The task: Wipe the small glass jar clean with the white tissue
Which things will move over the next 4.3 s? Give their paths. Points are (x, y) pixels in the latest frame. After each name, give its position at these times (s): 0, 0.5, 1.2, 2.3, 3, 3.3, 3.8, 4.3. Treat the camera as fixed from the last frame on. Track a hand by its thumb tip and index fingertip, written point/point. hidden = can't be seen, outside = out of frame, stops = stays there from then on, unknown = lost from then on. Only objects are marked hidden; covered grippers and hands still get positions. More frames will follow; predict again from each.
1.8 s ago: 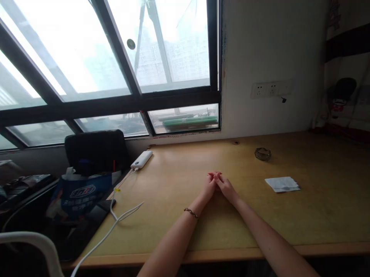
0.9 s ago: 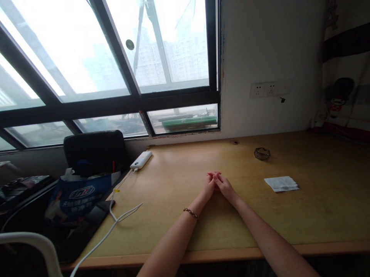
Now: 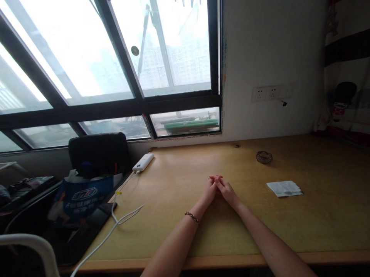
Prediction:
small faceted glass jar: (264, 158) (264, 158) (264, 158) (264, 158) (265, 157) (250, 155) (179, 162) (173, 164)
white tissue: (284, 189) (284, 189) (285, 186) hidden (224, 176) (224, 177) (223, 180) (220, 182)
left hand: (219, 177)/(222, 177) (217, 177)/(220, 173) (221, 182)/(224, 181) (259, 171)/(260, 170) (266, 166)/(266, 159) (250, 162)/(250, 160) (180, 168)/(181, 165) (174, 169)/(175, 166)
right hand: (217, 179)/(210, 175) (215, 180)/(211, 175) (259, 177)/(266, 174) unknown

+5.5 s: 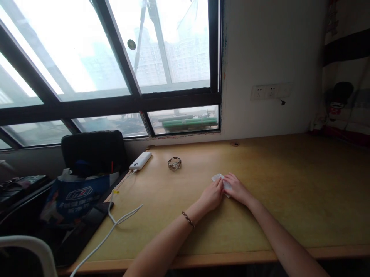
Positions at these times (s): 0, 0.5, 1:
white tissue: (220, 182) (217, 183) (192, 187)
left hand: (225, 191)/(226, 180) (225, 194)/(213, 178) (204, 202)/(199, 188)

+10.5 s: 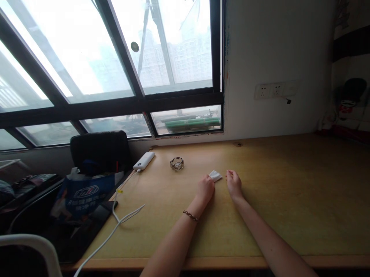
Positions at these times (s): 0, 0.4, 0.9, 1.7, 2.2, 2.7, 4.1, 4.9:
small faceted glass jar: (177, 164) (177, 164) (177, 164) (178, 164) (180, 165) (221, 170) (216, 174) (215, 174)
white tissue: (214, 176) (220, 171) (219, 174) (220, 177) (220, 178) (224, 177) (222, 174) (222, 174)
left hand: (212, 181)/(212, 182) (217, 177)/(219, 176) (211, 172)/(211, 173) (182, 169)/(179, 161) (183, 168)/(185, 165) (221, 183)/(228, 179) (220, 181)/(215, 177) (222, 182)/(218, 175)
right hand: (228, 172)/(227, 171) (218, 175)/(216, 176) (227, 170)/(225, 177) (223, 173)/(223, 174) (227, 171)/(223, 173) (226, 170)/(223, 168) (221, 174)/(221, 177) (222, 172)/(220, 176)

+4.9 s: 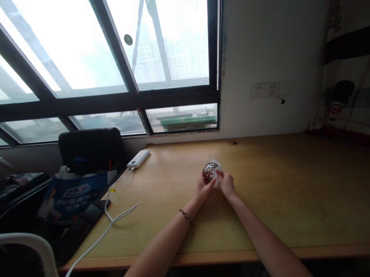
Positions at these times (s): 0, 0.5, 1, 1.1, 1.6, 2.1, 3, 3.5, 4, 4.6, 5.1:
small faceted glass jar: (210, 172) (213, 178) (212, 174) (213, 174) (214, 183) (214, 174) (215, 180) (216, 179) (218, 180) (214, 179) (214, 182)
left hand: (216, 180)/(212, 173) (218, 181)/(214, 177) (219, 182)/(210, 176) (218, 181)/(212, 177) (218, 182)/(217, 179) (218, 181)/(213, 176) (217, 179)/(215, 174) (215, 177)/(217, 174) (218, 181)/(217, 177) (207, 171)/(215, 176) (210, 173)/(213, 172)

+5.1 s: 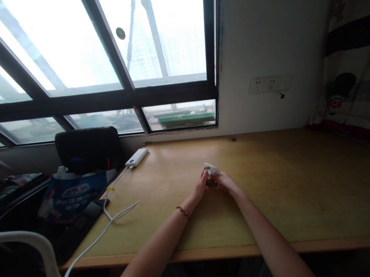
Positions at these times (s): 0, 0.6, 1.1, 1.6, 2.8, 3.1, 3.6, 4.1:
small faceted glass jar: (212, 179) (208, 175) (206, 174) (204, 173) (203, 173) (205, 172) (210, 163) (212, 163)
white tissue: (212, 170) (213, 162) (216, 163) (211, 167) (213, 170) (218, 172) (211, 175) (204, 171)
left hand: (208, 171)/(212, 169) (200, 167)/(209, 169) (199, 167)/(209, 168) (197, 167)/(207, 167) (198, 167)/(207, 167) (201, 168)/(206, 166) (203, 167)/(205, 162) (207, 172)/(210, 168)
right hand: (211, 174)/(212, 180) (214, 168)/(215, 169) (220, 173)/(212, 162) (210, 174)/(212, 167) (202, 181)/(198, 173) (204, 180)/(201, 175) (217, 170)/(218, 161) (220, 167)/(217, 162)

